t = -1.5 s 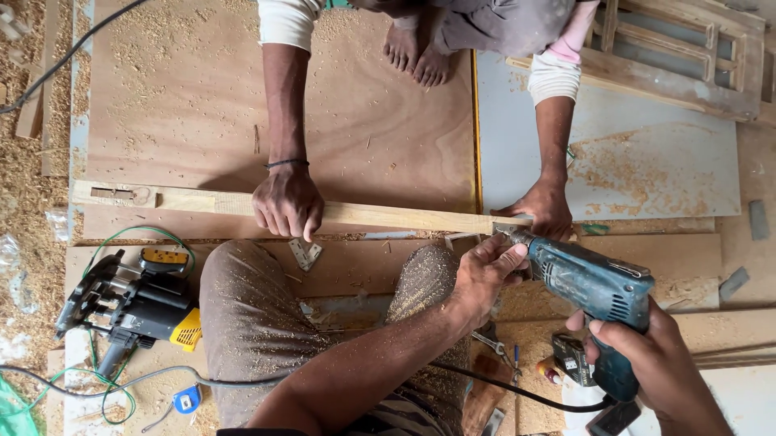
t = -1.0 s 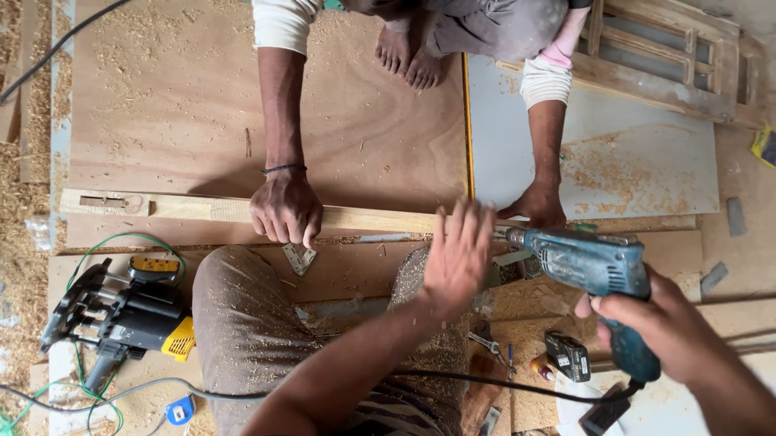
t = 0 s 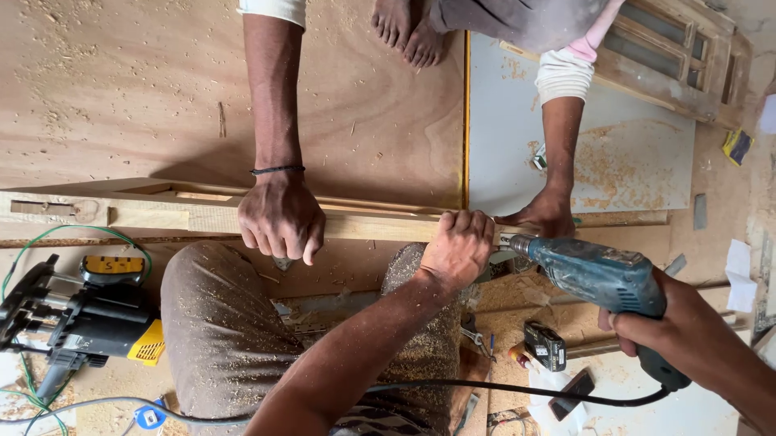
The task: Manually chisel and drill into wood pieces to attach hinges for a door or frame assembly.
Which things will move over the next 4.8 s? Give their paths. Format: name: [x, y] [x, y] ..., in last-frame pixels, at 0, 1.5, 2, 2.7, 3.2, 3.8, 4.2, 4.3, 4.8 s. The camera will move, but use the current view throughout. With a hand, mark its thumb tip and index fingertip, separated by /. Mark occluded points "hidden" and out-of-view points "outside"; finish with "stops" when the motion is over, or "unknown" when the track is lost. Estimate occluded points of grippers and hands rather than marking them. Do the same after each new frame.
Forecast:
teal corded electric drill: [597, 276] [518, 427] [571, 432] outside [651, 390] [628, 337] [630, 319] [634, 309] [630, 276]
small metal screw: hidden hidden [465, 324] [480, 323] [542, 276] [526, 259] [525, 254] hidden hidden
left hand: [482, 244]/[475, 224] [337, 278]/[334, 275] [445, 305]/[453, 315] [478, 311]/[478, 319] [544, 290]/[543, 286] [539, 276]/[533, 266] [539, 270]/[537, 273] [537, 281]/[533, 281] [481, 254]/[492, 221]
right hand: [617, 328]/[617, 308] outside/[495, 419] outside/[522, 404] outside/[535, 398] [582, 416]/[582, 379] [600, 386]/[595, 360] [617, 368]/[614, 339] [621, 362]/[616, 333] [636, 338]/[633, 323]

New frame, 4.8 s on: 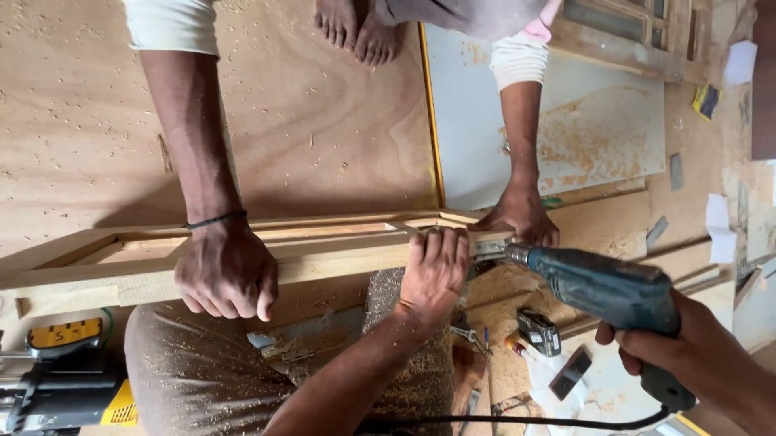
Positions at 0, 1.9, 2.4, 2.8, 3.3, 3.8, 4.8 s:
teal corded electric drill: [604, 288] hidden hidden [409, 400] [340, 410] stops
steel butt hinge: hidden hidden [371, 334] [359, 414] outside [387, 422] outside
left hand: [450, 267]/[455, 229] [279, 235]/[255, 236] [352, 293]/[361, 276] [323, 317]/[319, 302] [303, 338]/[296, 330] [352, 369]/[354, 366] [381, 423]/[378, 404]

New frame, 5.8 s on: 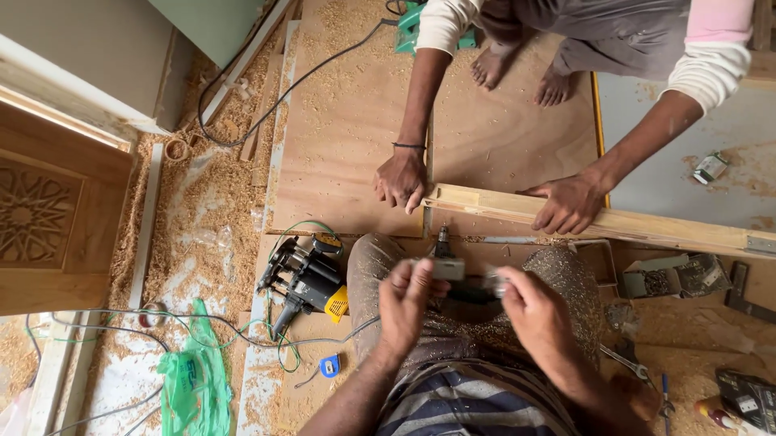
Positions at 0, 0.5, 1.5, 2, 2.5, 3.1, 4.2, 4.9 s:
teal corded electric drill: [444, 251] [444, 251] [444, 251] [444, 251] [444, 251] [444, 251] [443, 285] [490, 280]
steel butt hinge: [446, 269] [480, 286] [501, 294] [480, 294] [478, 305] [462, 209] [463, 204] [457, 196]
clear plastic hinge wrapper: [495, 285] [469, 266] [414, 225] hidden hidden hidden hidden hidden
left hand: [427, 266]/[439, 273] [459, 286]/[460, 288] [422, 265]/[421, 274] [474, 299]/[483, 292] [463, 291]/[466, 298] [443, 225]/[451, 204] [441, 220]/[457, 199] [444, 208]/[454, 196]
right hand: [502, 289]/[501, 272] [489, 298]/[486, 283] [514, 299]/[513, 265] [495, 309]/[490, 279] [497, 308]/[485, 299] [470, 219]/[463, 221] [464, 308]/[455, 276] [501, 341]/[500, 294]

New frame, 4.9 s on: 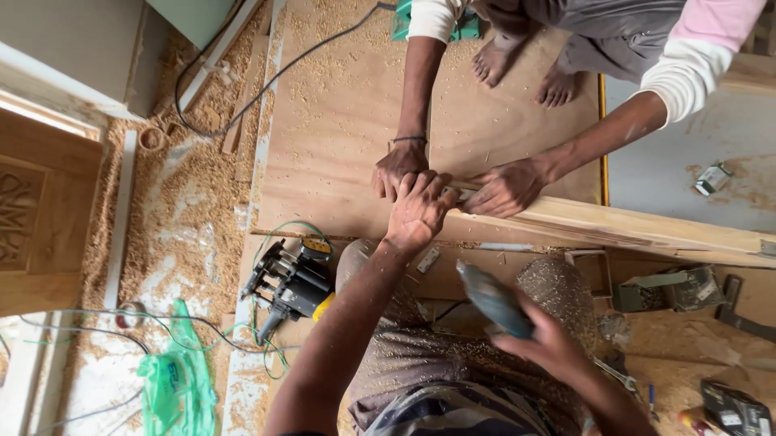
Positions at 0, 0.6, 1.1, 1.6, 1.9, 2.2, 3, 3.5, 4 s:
teal corded electric drill: [495, 300] [591, 347] [589, 343] [582, 339] [585, 337] [585, 338] [587, 337] [600, 340] [634, 361]
left hand: [444, 207]/[456, 194] [461, 260]/[457, 248] [452, 293]/[457, 288] [454, 307]/[456, 295] [448, 302]/[449, 285] [450, 298]/[453, 290] [455, 307]/[449, 309] [479, 286]/[477, 285] [483, 248]/[486, 251]
right hand: [501, 347]/[501, 295] [592, 388]/[581, 362] [590, 390]/[575, 369] [587, 381]/[575, 359] [588, 379]/[574, 358] [588, 383]/[572, 362] [589, 381]/[574, 359] [597, 384]/[582, 362] [619, 417]/[598, 356]

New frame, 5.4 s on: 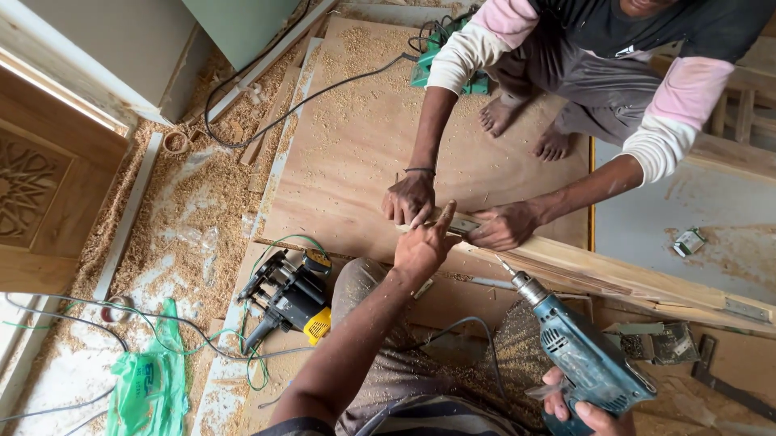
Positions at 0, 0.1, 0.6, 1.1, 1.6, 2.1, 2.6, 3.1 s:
teal corded electric drill: [584, 357] [584, 351] [589, 335] [569, 305] [570, 285] [566, 235] [567, 236] [559, 224]
steel butt hinge: [462, 225] [464, 223] [468, 230] [472, 228] [475, 226] [482, 221] [479, 218] [484, 211]
small metal screw: [498, 258] [496, 256] [499, 249] [493, 240] [490, 232] hidden hidden hidden
left hand: [458, 237]/[451, 200] [449, 237]/[451, 201] [442, 241]/[449, 209] [441, 237]/[451, 205] [446, 239]/[455, 204] [449, 233]/[460, 201] [458, 231]/[458, 198] [460, 227]/[463, 192]
right hand: [582, 401]/[567, 352] [578, 397]/[566, 349] [570, 372]/[568, 336] [574, 347]/[575, 312] [582, 328]/[578, 301] [578, 274]/[587, 253] [579, 265]/[587, 239] [564, 254]/[575, 227]

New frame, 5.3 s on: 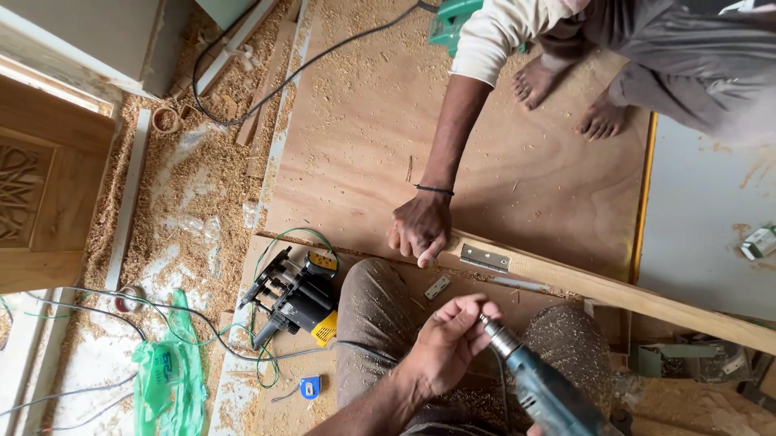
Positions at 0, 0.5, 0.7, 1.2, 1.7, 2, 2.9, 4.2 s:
teal corded electric drill: hidden [610, 394] [626, 385] [601, 343] [603, 333] [594, 328] [570, 329] [530, 276]
steel butt hinge: [484, 258] [484, 258] [490, 267] [501, 261] [497, 258] [497, 257] hidden hidden
small metal screw: [478, 311] [509, 282] [516, 275] hidden hidden hidden hidden hidden
left hand: [471, 307]/[482, 302] [474, 298]/[469, 303] [472, 278]/[465, 238] [465, 270]/[477, 234] [465, 269]/[482, 234] [466, 269]/[481, 233] [474, 269]/[479, 245] [474, 259]/[481, 247]

